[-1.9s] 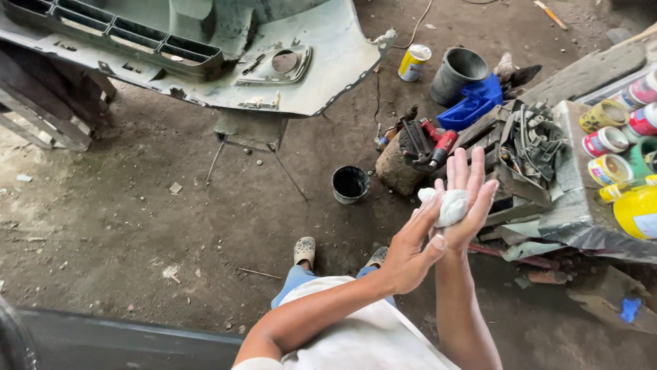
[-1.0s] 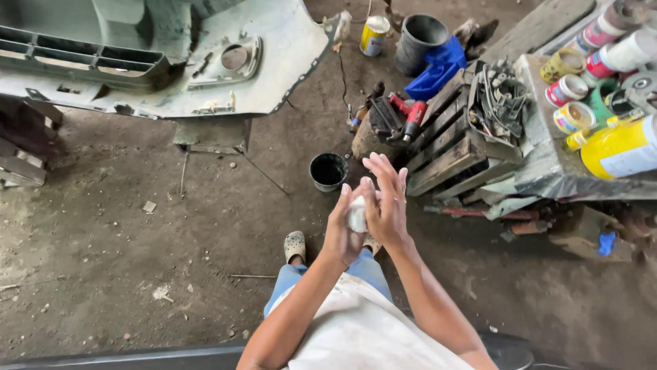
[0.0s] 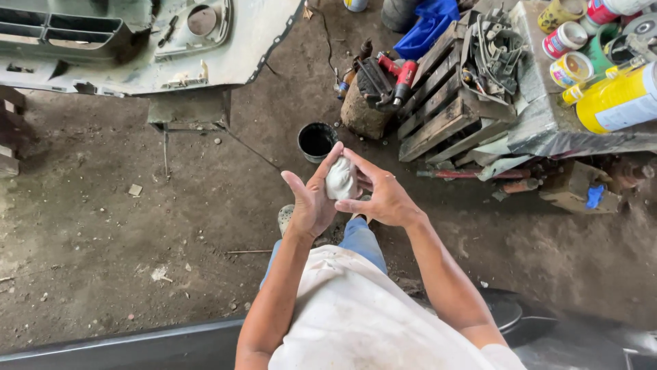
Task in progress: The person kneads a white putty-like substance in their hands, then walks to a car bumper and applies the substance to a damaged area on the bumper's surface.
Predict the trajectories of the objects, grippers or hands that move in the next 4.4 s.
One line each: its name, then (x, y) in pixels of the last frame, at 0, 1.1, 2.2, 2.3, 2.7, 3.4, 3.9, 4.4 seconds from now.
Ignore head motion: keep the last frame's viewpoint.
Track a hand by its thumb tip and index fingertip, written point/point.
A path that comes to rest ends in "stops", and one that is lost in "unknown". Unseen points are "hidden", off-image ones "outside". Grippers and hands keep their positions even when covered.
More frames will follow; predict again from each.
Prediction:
white putty lump: (342, 179) (345, 113) (307, 141) (304, 143) (327, 120) (342, 88) (351, 66) (351, 74)
left hand: (281, 173)/(340, 146) (329, 109)/(336, 113) (307, 137)/(302, 139) (301, 139)/(298, 141) (313, 121)/(324, 116) (330, 84)/(339, 80) (338, 56)/(339, 58) (330, 56)/(343, 67)
right hand: (339, 207)/(346, 148) (358, 113)/(360, 98) (309, 156)/(311, 160) (306, 146)/(309, 152) (315, 105)/(315, 115) (341, 88)/(340, 68) (362, 67)/(348, 46) (349, 68)/(348, 57)

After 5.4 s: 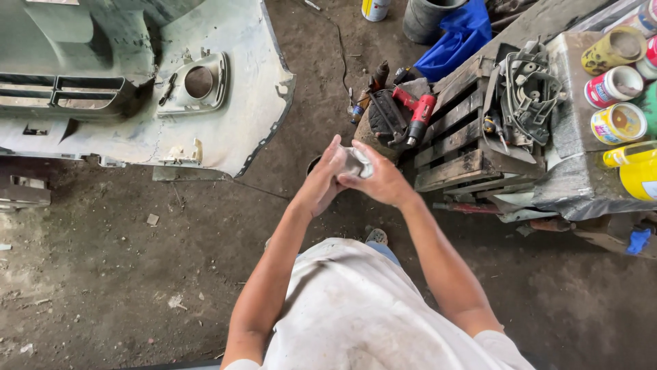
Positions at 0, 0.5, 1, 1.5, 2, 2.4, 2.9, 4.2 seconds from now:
white putty lump: (356, 162) (354, 180) (357, 173) (349, 180) (354, 184) (354, 184) (355, 188) (348, 188)
left hand: (338, 153)/(338, 137) (342, 160)/(353, 153) (345, 171)/(349, 159) (355, 173)/(350, 158) (362, 199)/(354, 176) (353, 175)/(359, 181) (352, 180)/(356, 170) (336, 158)/(352, 161)
right hand: (343, 180)/(355, 142) (356, 186)/(344, 154) (363, 169)/(355, 158) (353, 191)/(355, 155) (360, 181)/(354, 165) (354, 198)/(350, 170) (350, 206)/(345, 170) (334, 203)/(351, 160)

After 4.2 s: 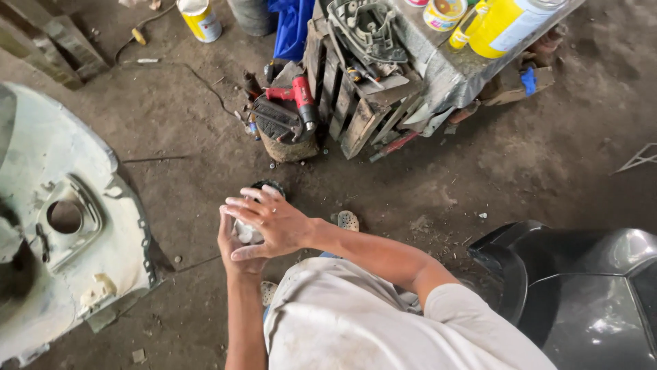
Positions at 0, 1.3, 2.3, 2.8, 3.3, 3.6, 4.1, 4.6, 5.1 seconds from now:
white putty lump: (246, 229) (403, 120) (361, 122) (358, 127) (354, 123) (379, 124) (507, 103) (586, 84) (568, 81)
left hand: (220, 210)/(238, 202) (407, 118)/(394, 104) (343, 112)/(359, 103) (349, 110)/(363, 110) (343, 113)/(353, 115) (370, 106)/(385, 112) (501, 89)/(504, 96) (584, 83)/(581, 88) (586, 46)/(572, 72)
right hand: (237, 255)/(226, 208) (411, 129)/(407, 106) (355, 134)/(374, 97) (349, 137)/(359, 108) (355, 132)/(356, 94) (385, 129)/(380, 107) (512, 106)/(511, 90) (594, 85)/(598, 67) (560, 82)/(553, 73)

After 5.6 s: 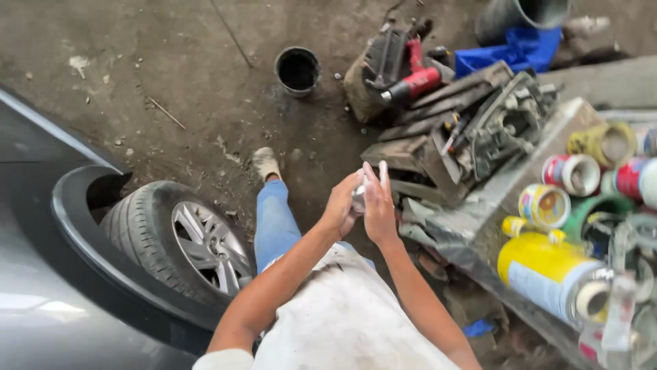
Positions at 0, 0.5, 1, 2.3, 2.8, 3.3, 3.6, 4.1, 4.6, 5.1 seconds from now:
white putty lump: (360, 193) (289, 87) (387, 8) outside outside outside outside outside outside outside
left hand: (360, 179)/(370, 175) (294, 79)/(295, 69) outside outside outside outside outside outside outside outside
right hand: (365, 189)/(366, 167) (308, 80)/(297, 80) (390, 5)/(385, 6) outside outside outside outside outside outside outside

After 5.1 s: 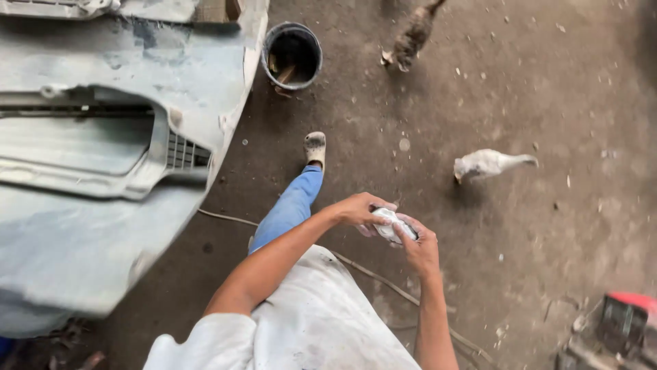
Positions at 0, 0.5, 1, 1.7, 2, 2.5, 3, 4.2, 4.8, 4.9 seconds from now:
white putty lump: (393, 225) (324, 85) (318, 117) (310, 163) (289, 240) outside outside outside outside outside
dark sandpaper piece: hidden hidden hidden (297, 32) (288, 103) (253, 157) (193, 197) outside hidden hidden
left hand: (387, 222)/(394, 209) (315, 79)/(327, 81) (268, 122)/(279, 119) (301, 161)/(300, 157) (277, 244)/(275, 237) outside outside outside outside outside
right hand: (395, 228)/(397, 217) (330, 77)/(329, 63) (303, 81)/(297, 76) (298, 24)/(297, 26) (281, 100)/(283, 97) (244, 159)/(248, 136) (185, 172)/(200, 168) outside outside outside

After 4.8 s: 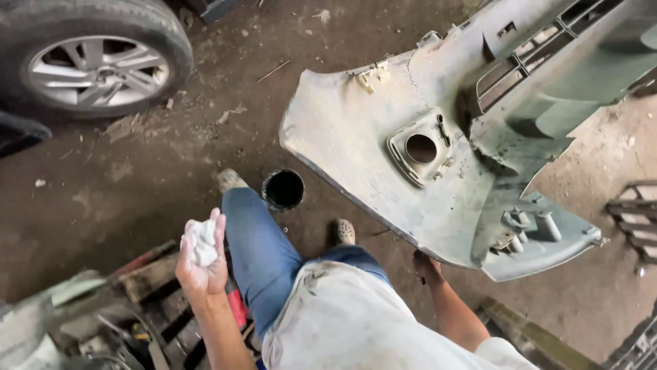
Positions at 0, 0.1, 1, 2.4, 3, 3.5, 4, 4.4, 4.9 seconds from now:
white putty lump: (202, 243) (197, 200) outside outside outside (462, 2) outside outside (471, 6)
dark sandpaper piece: hidden hidden hidden (430, 74) (426, 62) (433, 61) (418, 58) (415, 64) (426, 59)
left hand: (181, 239)/(190, 222) (179, 191)/(188, 184) outside outside/(454, 5) (474, 1)/(465, 11) (470, 3)/(462, 13) (474, 1)/(467, 9) (475, 1)/(468, 10) (484, 5)/(473, 20)
right hand: (413, 249)/(416, 255) (405, 244)/(406, 250) (351, 232)/(349, 217) (423, 74)/(428, 71) (419, 63)/(426, 57) (431, 69)/(437, 58) (415, 68)/(421, 55) (415, 72)/(414, 63) (423, 67)/(430, 62)

